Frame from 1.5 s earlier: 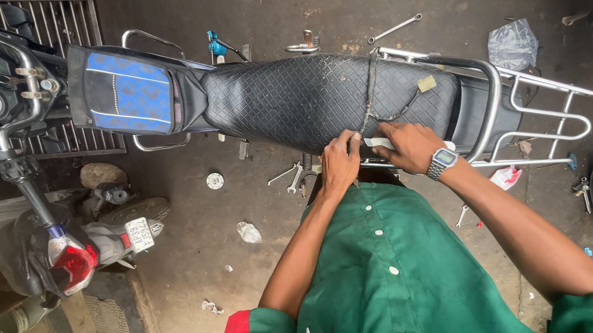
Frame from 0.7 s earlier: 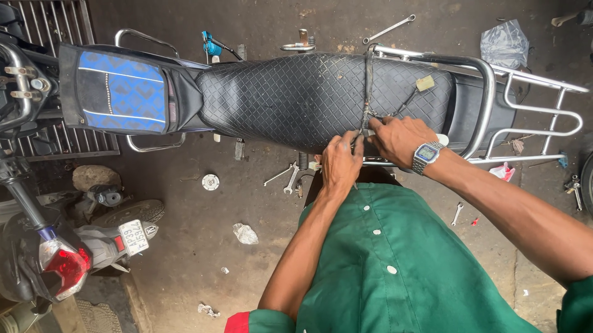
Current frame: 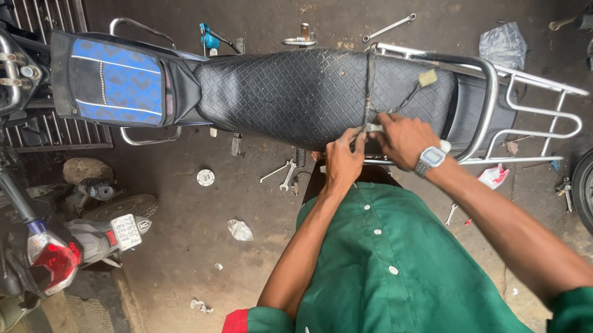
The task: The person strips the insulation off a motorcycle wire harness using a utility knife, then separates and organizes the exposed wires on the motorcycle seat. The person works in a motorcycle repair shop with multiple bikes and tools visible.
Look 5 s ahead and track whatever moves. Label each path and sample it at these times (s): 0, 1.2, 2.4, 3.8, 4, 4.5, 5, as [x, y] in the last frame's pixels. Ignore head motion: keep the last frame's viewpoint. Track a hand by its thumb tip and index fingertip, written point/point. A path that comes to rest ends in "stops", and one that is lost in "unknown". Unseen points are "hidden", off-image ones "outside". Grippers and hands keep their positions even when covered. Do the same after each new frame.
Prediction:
wire harness: [369, 106] [375, 119] [376, 112] [383, 107] [384, 106] [385, 99] [392, 99]
white utility knife: [394, 133] [451, 45] [400, 143] [414, 141] [410, 140] [413, 154] [397, 156]
left hand: [363, 133]/[361, 130] [365, 149]/[366, 144] [372, 128]/[375, 128] [374, 150]/[368, 150] [376, 150]/[369, 149] [375, 145]/[376, 141] [380, 145]/[382, 136]
right hand: [374, 135]/[383, 124] [426, 58]/[448, 43] [379, 137]/[380, 140] [383, 141]/[393, 140] [384, 140]/[394, 138] [405, 154]/[406, 142] [396, 152]/[397, 147]

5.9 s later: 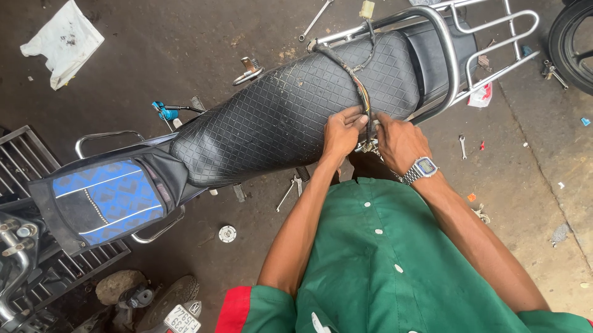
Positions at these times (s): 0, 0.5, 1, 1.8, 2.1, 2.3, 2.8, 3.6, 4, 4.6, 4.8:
wire harness: [353, 74] [363, 62] [366, 69] [349, 66] [343, 64] [338, 64] [331, 59] stops
white utility knife: [379, 130] [377, 131] [375, 132] [393, 114] [390, 115] [384, 113] [383, 112] [375, 120] [369, 126] [383, 125] [384, 111]
left hand: [367, 114]/[365, 107] [381, 86]/[374, 88] [382, 91]/[379, 94] [361, 110]/[358, 86] [360, 110]/[349, 96] [360, 112]/[355, 108] [346, 111]/[344, 102] [348, 106]/[340, 100] [356, 103]/[340, 101] [355, 107]/[342, 101] [350, 111]/[346, 101]
right hand: [378, 127]/[378, 116] [378, 111]/[380, 99] [375, 131]/[377, 124] [368, 116]/[370, 115] [366, 112]/[367, 115] [360, 113]/[362, 113] [356, 107]/[357, 107] [365, 118]/[362, 109] [364, 125]/[363, 118] [372, 124]/[372, 115] [360, 118]/[367, 109]

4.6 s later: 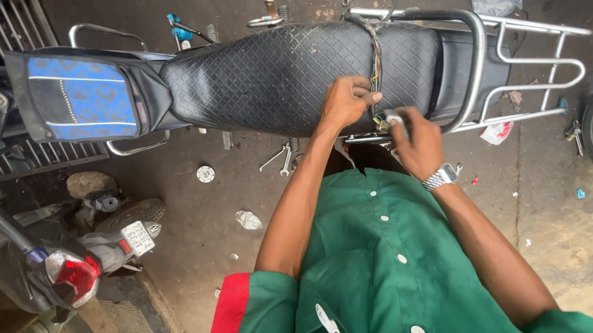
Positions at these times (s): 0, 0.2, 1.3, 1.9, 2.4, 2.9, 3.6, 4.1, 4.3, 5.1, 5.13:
wire harness: [375, 41] [374, 40] [374, 35] [374, 31] [376, 27] [376, 25] [369, 53] [365, 40] [341, 49] [341, 80] [342, 79]
white utility knife: [397, 126] [405, 112] [401, 102] [418, 107] [410, 109] [422, 122] [483, 89] [501, 84] [391, 129] [359, 158] [360, 156]
left hand: [378, 97]/[368, 85] [371, 98]/[372, 86] [370, 106]/[368, 100] [371, 100]/[376, 97] [379, 97]/[380, 92] [382, 92]/[379, 88] [314, 104]/[311, 104] [290, 86]/[290, 82] [284, 79]/[284, 64] [330, 138]/[332, 132] [330, 137]/[332, 132]
right hand: [387, 121]/[391, 111] [379, 110]/[390, 103] [378, 95]/[380, 97] [393, 91]/[389, 87] [383, 113]/[396, 93] [396, 101]/[390, 102] [471, 48]/[466, 60] [489, 39]/[480, 54] [360, 120]/[358, 126] [334, 153]/[343, 149] [336, 152]/[343, 149]

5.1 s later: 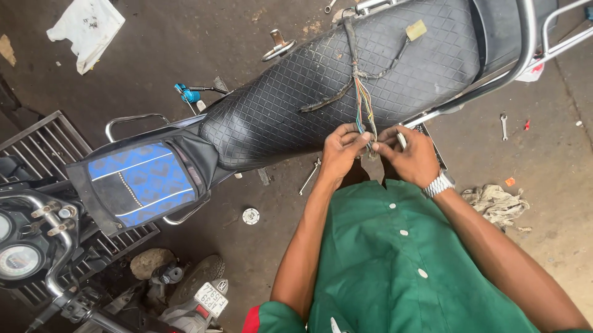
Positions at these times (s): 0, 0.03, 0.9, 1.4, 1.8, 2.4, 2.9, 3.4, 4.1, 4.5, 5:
wire harness: [356, 76] [356, 75] [355, 72] [349, 70] [351, 68] [354, 66] [357, 66] [358, 62] [351, 64] [343, 66] [338, 69]
white utility knife: [403, 142] [403, 141] [412, 155] [425, 155] [421, 150] [428, 147] [455, 139] [431, 150] [394, 102] [383, 100] [410, 92]
left hand: [365, 135]/[363, 129] [365, 134]/[364, 129] [365, 129]/[362, 120] [353, 128]/[355, 120] [370, 133]/[368, 121] [359, 133]/[363, 113] [343, 131]/[351, 113] [377, 119]/[380, 112] [369, 119]/[365, 115] [364, 118]/[359, 115] [333, 116]/[325, 108]
right hand: [376, 148]/[382, 141] [377, 146]/[382, 140] [382, 149]/[381, 137] [399, 146]/[402, 135] [393, 146]/[394, 135] [400, 141]/[406, 128] [432, 119]/[438, 111] [403, 141]/[406, 134] [374, 104]/[379, 98] [364, 109]/[370, 106] [380, 86]/[375, 90]

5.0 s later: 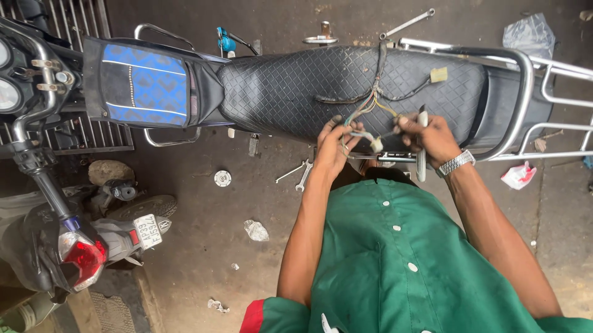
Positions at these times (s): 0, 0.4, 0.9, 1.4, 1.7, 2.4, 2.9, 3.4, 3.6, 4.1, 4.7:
white utility knife: [423, 141] [413, 143] [408, 142] [413, 146] [412, 158] [400, 142] [407, 153] [408, 149] [404, 150] [407, 150] [409, 145]
left hand: [350, 127]/[347, 117] [364, 135]/[361, 117] [377, 138]/[374, 119] [388, 145]/[378, 127] [372, 139]/[375, 133] [375, 140]/[377, 130] [377, 142]/[370, 132] [380, 112]/[377, 116] [384, 109]/[379, 113] [379, 112]/[380, 110] [379, 110]/[383, 110]
right hand: [402, 122]/[396, 124] [392, 130]/[385, 125] [384, 133]/[379, 124] [386, 133]/[385, 127] [399, 131]/[392, 119] [389, 135]/[390, 128] [381, 128]/[380, 130] [382, 129]/[383, 128] [384, 128]/[385, 127] [384, 124]/[383, 127] [392, 119]/[389, 123]

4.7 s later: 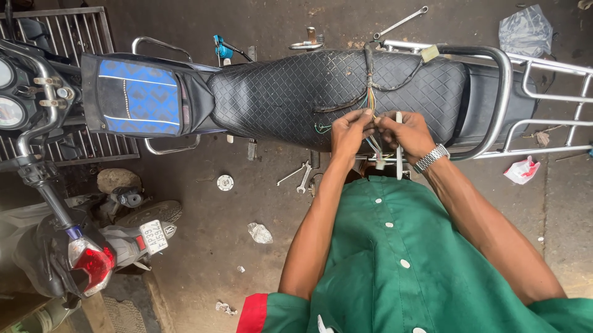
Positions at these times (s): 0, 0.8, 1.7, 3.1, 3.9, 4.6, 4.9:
white utility knife: [399, 144] [399, 155] [398, 138] [391, 135] [394, 141] [407, 138] [399, 135]
left hand: [368, 111]/[373, 110] [375, 125]/[376, 117] [374, 137]/[368, 118] [379, 143]/[379, 116] [378, 144]/[379, 118] [368, 141]/[372, 117] [367, 121]/[371, 120]
right hand: [381, 119]/[379, 123] [387, 134]/[380, 125] [392, 136]/[393, 123] [388, 135]/[389, 124] [387, 140]/[390, 127] [384, 127]/[386, 128] [377, 120]/[379, 127]

